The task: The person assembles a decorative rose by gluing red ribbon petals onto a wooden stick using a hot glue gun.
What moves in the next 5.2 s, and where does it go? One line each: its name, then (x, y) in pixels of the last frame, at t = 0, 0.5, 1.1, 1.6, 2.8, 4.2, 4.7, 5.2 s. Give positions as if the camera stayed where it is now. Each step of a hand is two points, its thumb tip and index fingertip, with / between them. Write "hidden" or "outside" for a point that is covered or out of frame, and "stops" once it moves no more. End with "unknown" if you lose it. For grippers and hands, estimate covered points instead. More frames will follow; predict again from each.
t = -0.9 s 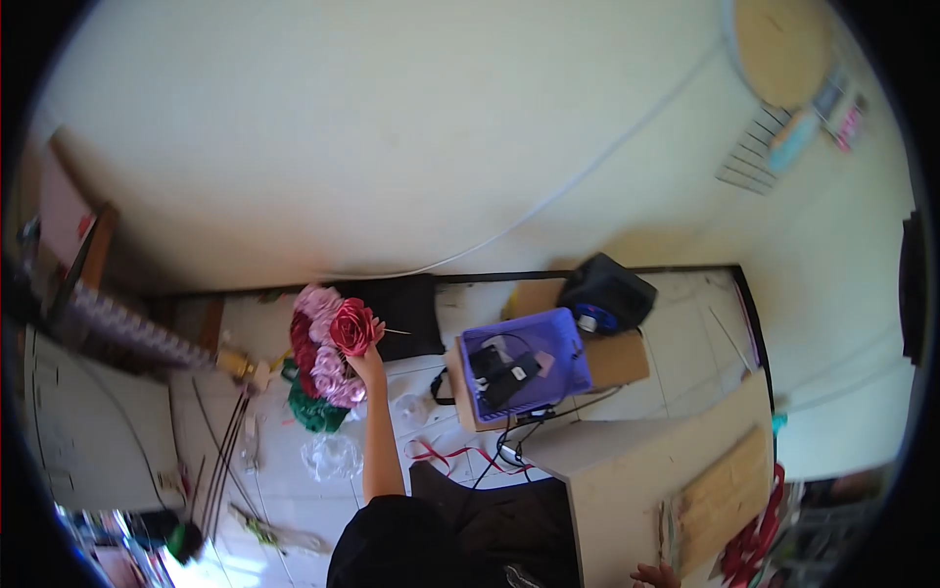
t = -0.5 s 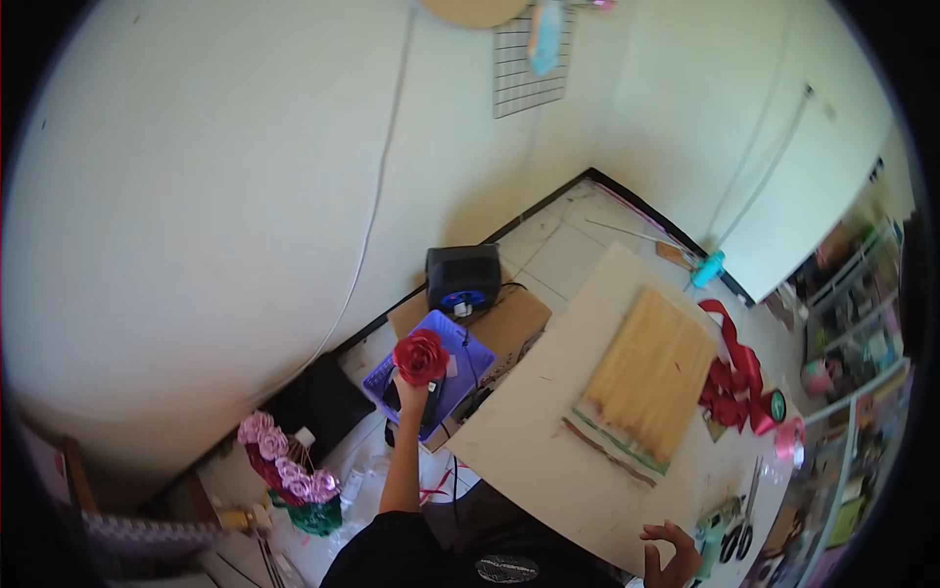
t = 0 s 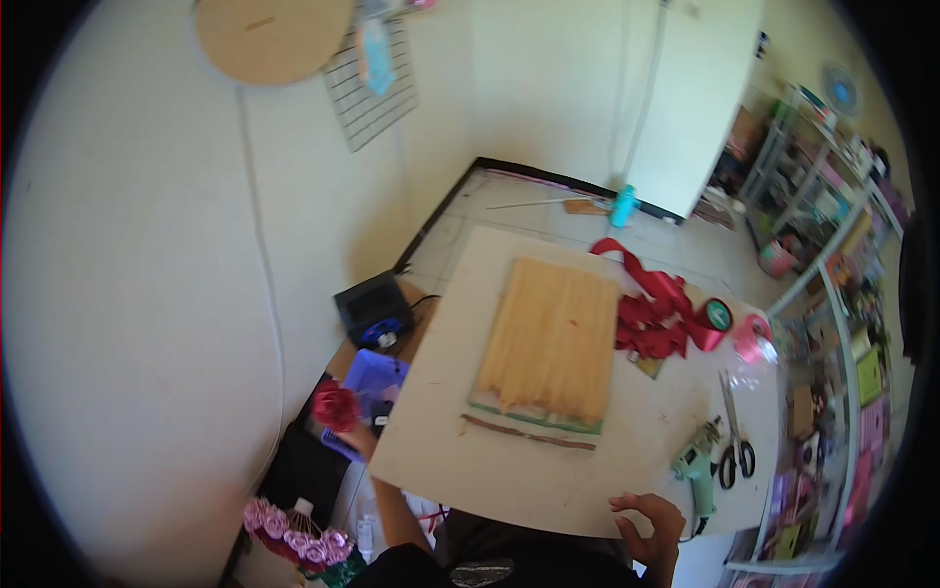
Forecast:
red ribbon rose on a stick: (336, 406) (467, 290) (471, 314) (457, 321) (243, 322) hidden hidden hidden
left hand: (371, 399)/(366, 389) (483, 287)/(492, 261) (491, 280)/(501, 281) (480, 279)/(494, 278) (271, 343)/(277, 333) (372, 417)/(374, 423) unknown
right hand: (620, 513)/(632, 492) (623, 525)/(633, 505) (616, 520)/(624, 498) (620, 522)/(631, 498) (720, 496)/(726, 475) (777, 560)/(775, 547) unknown

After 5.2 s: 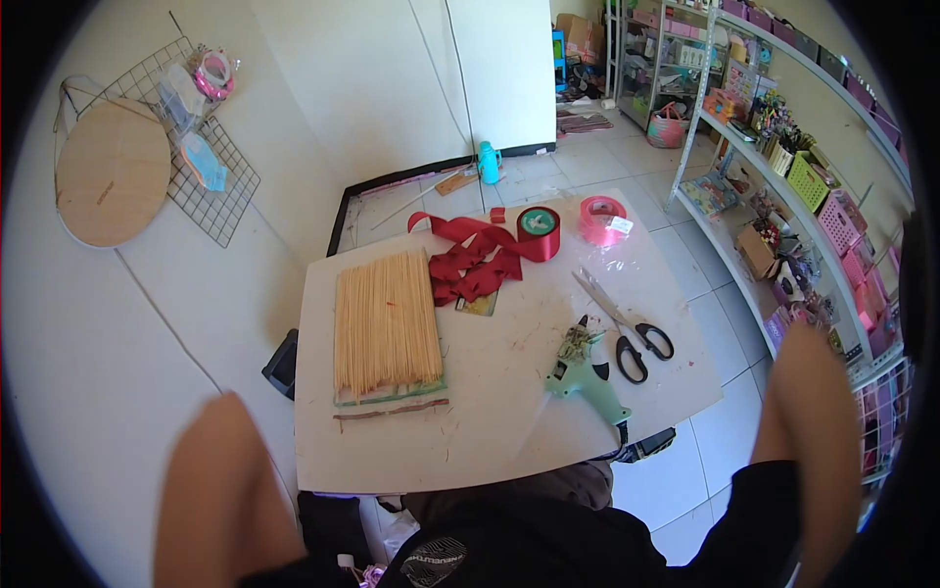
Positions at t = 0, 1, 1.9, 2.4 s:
red satin ribbon strip from spool: (470, 229) (472, 227) (410, 226) (376, 292)
small yellow-green card: (477, 303) (477, 303) (475, 330) hidden
right hand: outside (622, 283)/(623, 273) (494, 366)/(483, 354) (471, 340)/(446, 336)

